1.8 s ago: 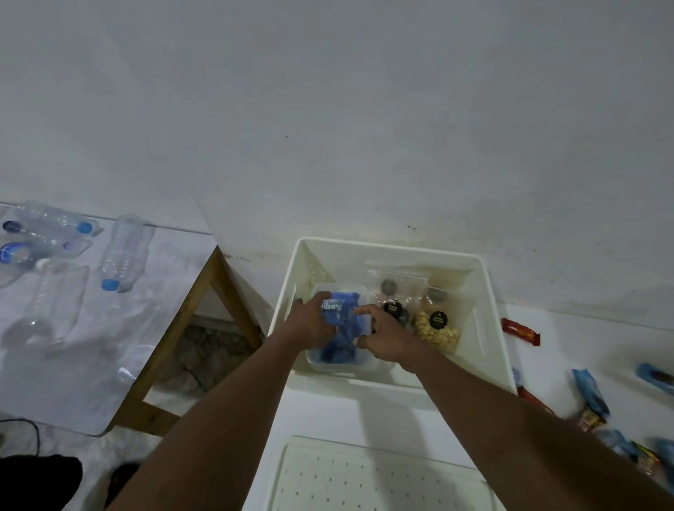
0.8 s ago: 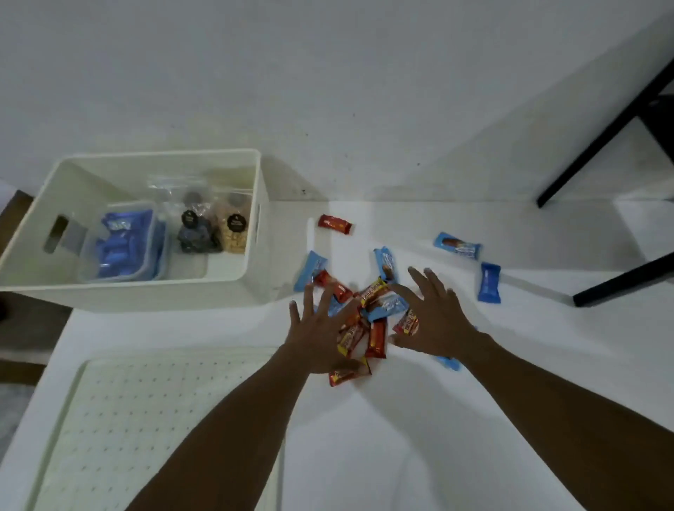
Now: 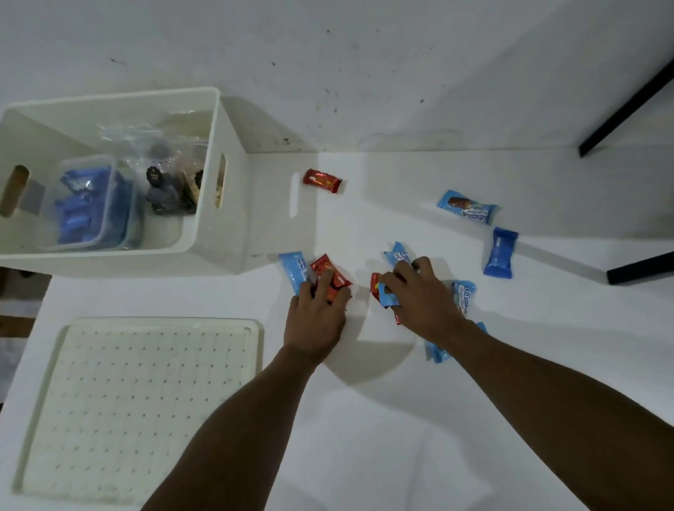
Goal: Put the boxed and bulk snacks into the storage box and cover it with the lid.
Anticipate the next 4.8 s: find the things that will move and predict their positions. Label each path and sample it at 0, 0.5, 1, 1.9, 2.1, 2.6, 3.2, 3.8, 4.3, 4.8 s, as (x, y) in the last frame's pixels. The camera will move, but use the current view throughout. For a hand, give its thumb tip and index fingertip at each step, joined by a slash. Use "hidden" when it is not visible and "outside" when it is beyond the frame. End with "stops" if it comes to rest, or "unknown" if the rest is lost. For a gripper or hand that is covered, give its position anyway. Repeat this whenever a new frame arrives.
handful of red and yellow snack packets: (326, 287) (281, 241) (76, 189) hidden hidden hidden hidden hidden hidden hidden
handful of light blue and red snack packets: (390, 284) (361, 207) (153, 203) (175, 229) stops
small bunch of red and blue snack packets: (311, 271) (311, 271) (311, 271) (311, 271) (311, 271) (332, 260) (321, 197) (344, 239) (315, 269) (163, 153)
bunch of blue and red-yellow snack packets: (459, 311) (459, 311) (459, 311) (459, 311) (459, 311) (451, 284) (426, 219) (398, 258) (390, 278) (258, 171)
left hand: (338, 315)/(341, 293) (300, 252)/(307, 224) (120, 188)/(124, 184) (220, 205)/(224, 191) (317, 297)/(305, 252) (384, 275)/(349, 232) (368, 222)/(341, 176) (342, 248)/(350, 222) (321, 273)/(326, 253) (153, 152)/(158, 112)
right hand: (398, 310)/(392, 286) (361, 226)/(360, 201) (138, 211)/(143, 201) (280, 221)/(297, 199) (387, 301)/(429, 270) (416, 300)/(465, 244) (404, 245)/(413, 195) (391, 273)/(394, 261) (384, 293)/(379, 274) (244, 166)/(244, 137)

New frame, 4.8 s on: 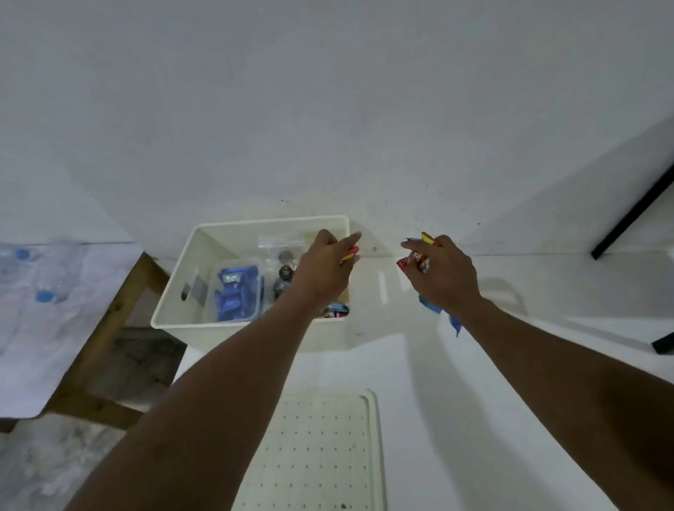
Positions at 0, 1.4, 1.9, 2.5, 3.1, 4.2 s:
white perforated lid: (305, 455) (305, 455) (305, 455) (306, 457) (284, 351) (300, 275)
small bunch of red and blue snack packets: (349, 254) (281, 308) (276, 322) hidden hidden hidden
bunch of blue and red-yellow snack packets: (423, 263) (293, 307) (306, 321) hidden hidden hidden
left hand: (355, 253)/(356, 231) (269, 305)/(272, 308) (250, 398)/(250, 383) outside (170, 460)/(121, 430) (211, 278)/(191, 261)
right hand: (407, 261)/(403, 245) (302, 300)/(296, 302) (313, 415)/(311, 411) outside/(364, 492) (344, 410)/(364, 382) (324, 269)/(341, 254)

